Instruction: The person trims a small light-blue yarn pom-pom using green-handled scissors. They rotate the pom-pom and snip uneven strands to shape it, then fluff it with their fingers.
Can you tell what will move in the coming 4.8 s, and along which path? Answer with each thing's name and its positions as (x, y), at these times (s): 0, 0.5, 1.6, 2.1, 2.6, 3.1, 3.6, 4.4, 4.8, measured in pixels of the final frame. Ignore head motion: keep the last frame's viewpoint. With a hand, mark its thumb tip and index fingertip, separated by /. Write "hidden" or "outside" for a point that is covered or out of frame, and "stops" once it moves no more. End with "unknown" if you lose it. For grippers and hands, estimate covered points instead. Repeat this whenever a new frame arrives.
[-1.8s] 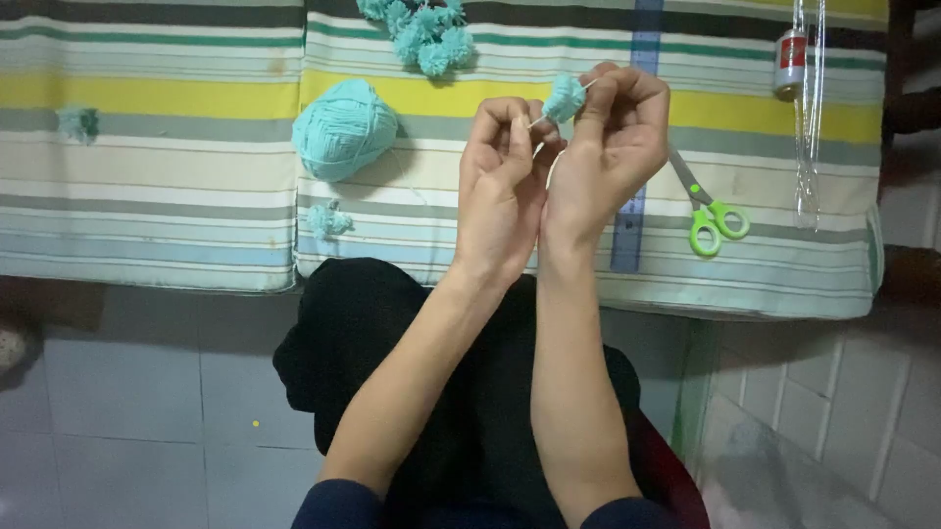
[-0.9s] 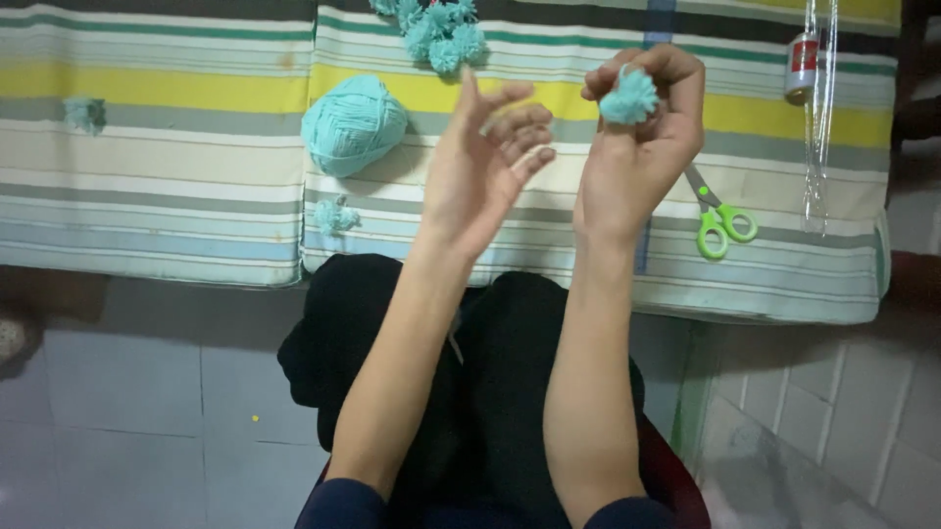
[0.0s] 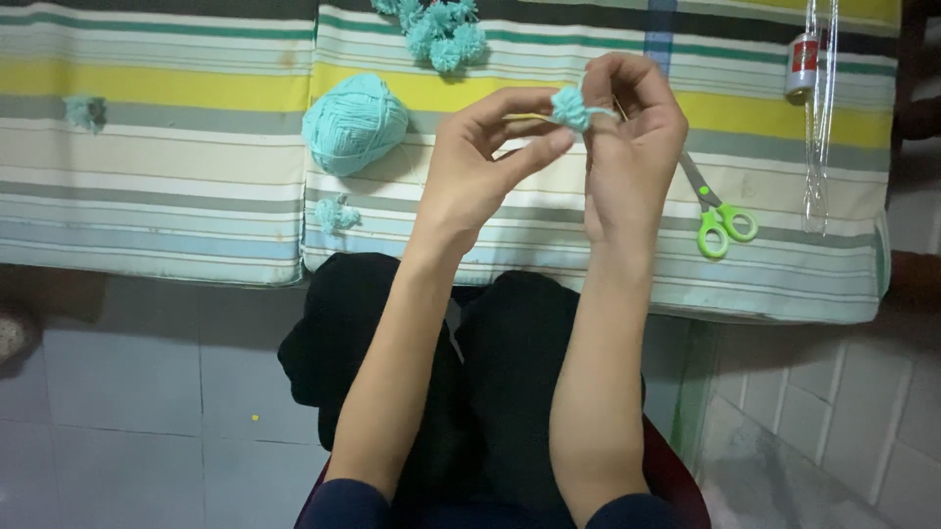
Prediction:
small light-blue yarn pom-pom: (570, 109) (547, 107) (534, 172) (537, 166) (533, 164) (530, 163) (447, 176) (320, 221) (314, 228)
green-handled scissors: (709, 201) (709, 201) (696, 213) (565, 237) (561, 226) (561, 225) (492, 230) (366, 243) (336, 243)
left hand: (571, 142)/(562, 106) (537, 118)/(545, 92) (541, 178)/(551, 163) (545, 177)/(549, 151) (543, 172)/(544, 147) (535, 175)/(528, 159) (450, 183)/(448, 165) (310, 233)/(318, 219) (305, 243)/(308, 229)
right hand: (587, 74)/(590, 74) (653, 104)/(655, 91) (653, 238)/(660, 220) (554, 292)/(525, 242) (538, 277)/(525, 227) (545, 280)/(529, 230) (492, 286)/(468, 243) (416, 296)/(376, 265) (387, 293)/(357, 269)

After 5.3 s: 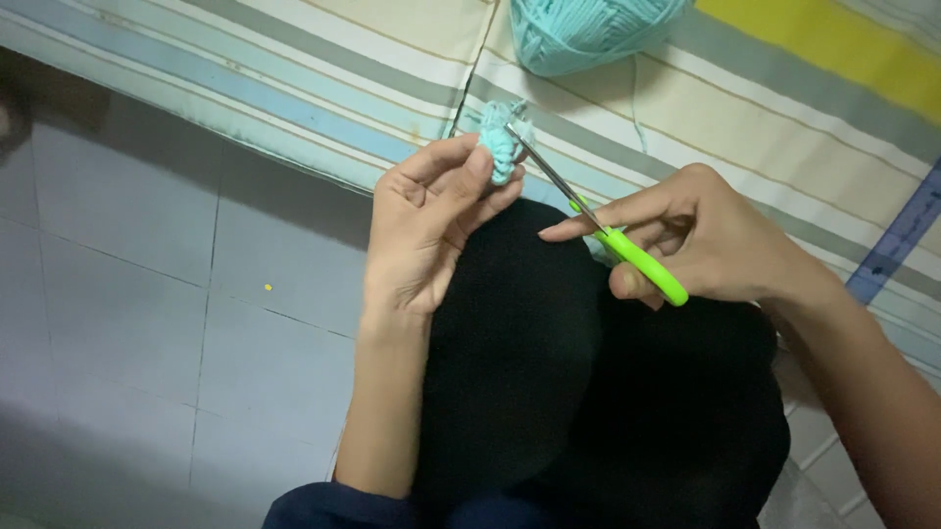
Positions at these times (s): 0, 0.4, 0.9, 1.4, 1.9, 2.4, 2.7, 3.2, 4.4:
green-handled scissors: (590, 215) (591, 215) (582, 206) (577, 207) (586, 208) (581, 205) (589, 205) (580, 206) (576, 202)
right hand: (598, 299)/(550, 235) (608, 296)/(552, 241) (592, 279)/(536, 225) (582, 277)/(534, 227) (596, 280)/(547, 229) (586, 275)/(539, 228) (605, 283)/(540, 226) (589, 283)/(540, 224) (593, 276)/(532, 229)

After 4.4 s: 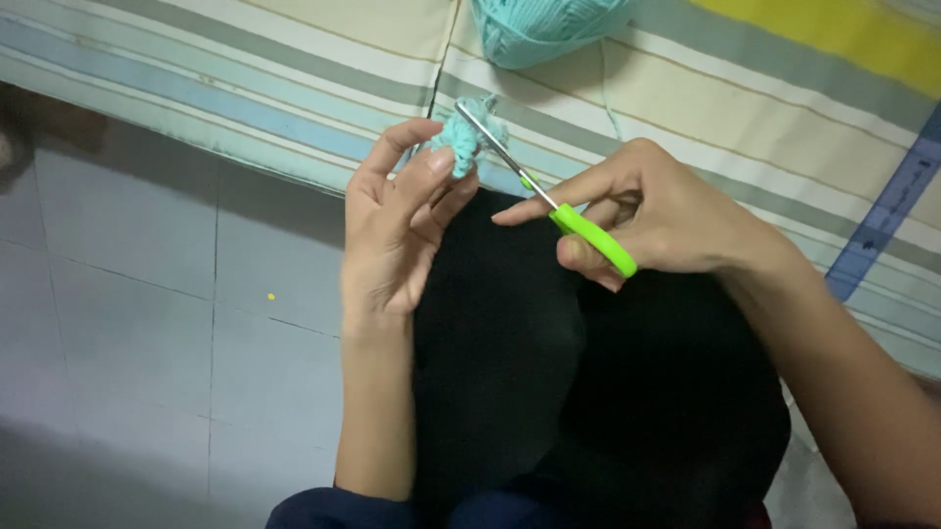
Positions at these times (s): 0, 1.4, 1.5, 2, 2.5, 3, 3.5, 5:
small light-blue yarn pom-pom: (457, 144) (851, 181) (898, 183) outside outside outside (935, 145) outside
green-handled scissors: (540, 193) outside outside outside outside outside outside hidden
left hand: (443, 158)/(438, 134) (882, 198)/(867, 182) outside/(911, 182) outside outside outside outside outside
right hand: (562, 265)/(498, 222) (844, 188)/(932, 185) (881, 186)/outside outside (937, 177)/outside outside (928, 143)/outside unknown

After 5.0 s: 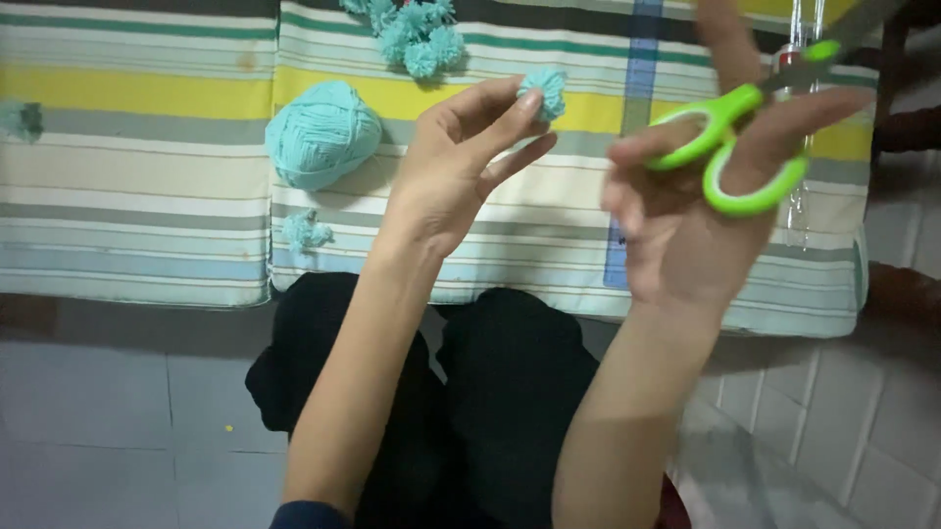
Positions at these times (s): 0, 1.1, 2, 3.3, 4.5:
small light-blue yarn pom-pom: (543, 94) (532, 96) (537, 97) (555, 112) (550, 124)
green-handled scissors: (797, 71) (585, 210) (586, 204) (584, 161) (582, 174)
left hand: (535, 106)/(540, 95) (526, 109)/(514, 80) (528, 114)/(522, 92) (548, 129)/(542, 100) (543, 139)/(527, 103)
right hand: (823, 138)/(693, 19) (638, 258)/(524, 246) (635, 251)/(524, 236) (666, 197)/(535, 214) (660, 214)/(541, 245)

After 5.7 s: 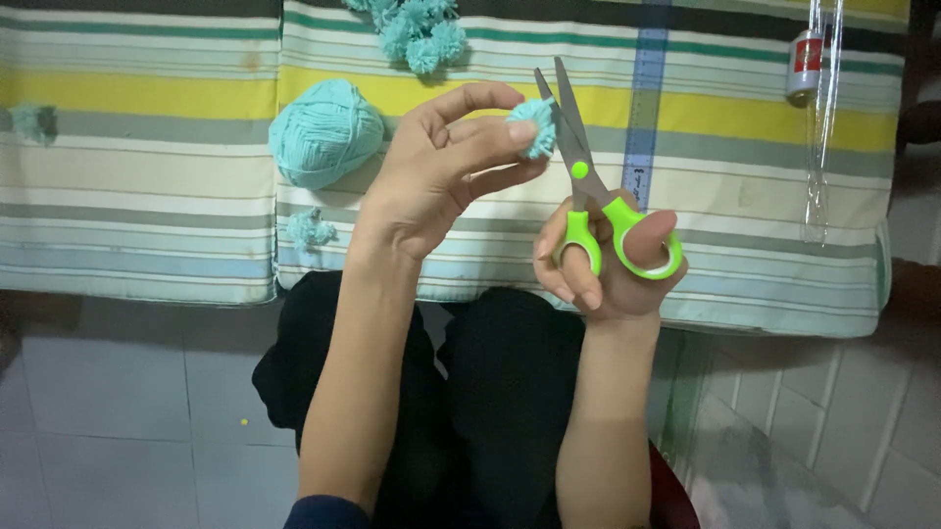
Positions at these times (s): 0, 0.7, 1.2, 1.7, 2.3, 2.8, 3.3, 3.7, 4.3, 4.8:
small light-blue yarn pom-pom: (534, 128) (510, 94) (503, 87) (513, 98) (549, 145) (534, 138) (536, 152) (518, 101) (515, 103) (514, 118)
green-handled scissors: (585, 182) (589, 190) (570, 203) (571, 197) (576, 183) (571, 192) (571, 191) (590, 200) (576, 203) (574, 212)
left hand: (529, 140)/(519, 110) (499, 110)/(502, 84) (490, 105)/(497, 82) (504, 121)/(506, 67) (540, 158)/(538, 99) (525, 156)/(524, 90) (530, 163)/(528, 99) (504, 122)/(511, 82) (502, 116)/(506, 56) (505, 127)/(502, 56)
right hand: (665, 220)/(540, 252) (662, 236)/(541, 255) (642, 245)/(531, 267) (652, 247)/(533, 258) (670, 228)/(507, 242) (654, 245)/(522, 257) (637, 249)/(528, 261) (667, 253)/(532, 253) (646, 251)/(526, 254) (654, 256)/(526, 263)

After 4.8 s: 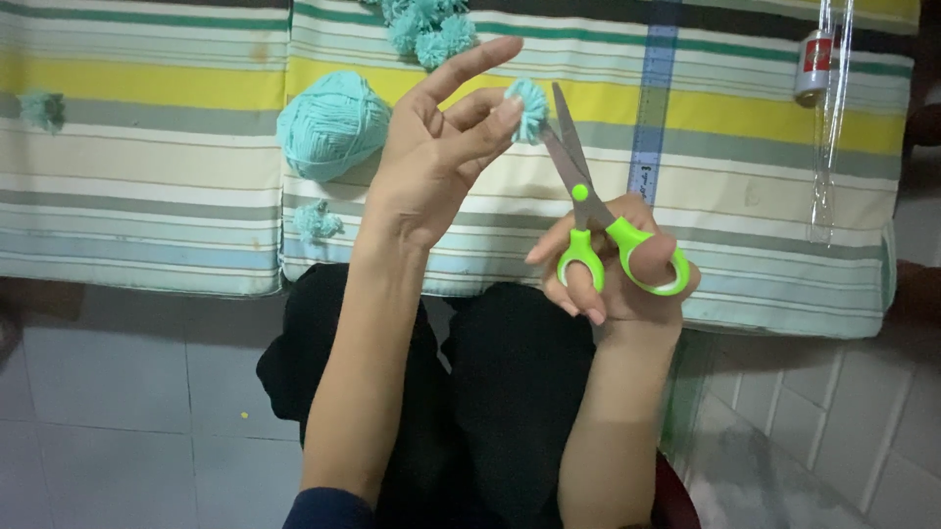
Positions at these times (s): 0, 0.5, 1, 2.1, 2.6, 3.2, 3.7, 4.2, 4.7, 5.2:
small light-blue yarn pom-pom: (526, 110) (534, 120) (563, 151) (548, 116) (522, 89) (519, 97) (520, 96) (520, 102) (525, 107) (534, 116)
green-handled scissors: (585, 204) (590, 206) (589, 183) (599, 194) (584, 205) (579, 217) stops
left hand: (518, 118)/(515, 47) (526, 124)/(524, 63) (559, 156)/(553, 86) (536, 126)/(538, 63) (513, 105)/(521, 82) (509, 106)/(508, 104) (509, 108)/(515, 108) (510, 108)/(521, 112) (515, 109)/(522, 108) (523, 121)/(522, 119)
right hand: (666, 248)/(534, 256) (673, 251)/(537, 260) (678, 226)/(535, 227) (674, 248)/(541, 247) (646, 260)/(530, 256) (647, 272)/(528, 268) (650, 272)/(529, 263) (650, 272)/(529, 263) (634, 280)/(525, 261) (646, 273)/(526, 257)

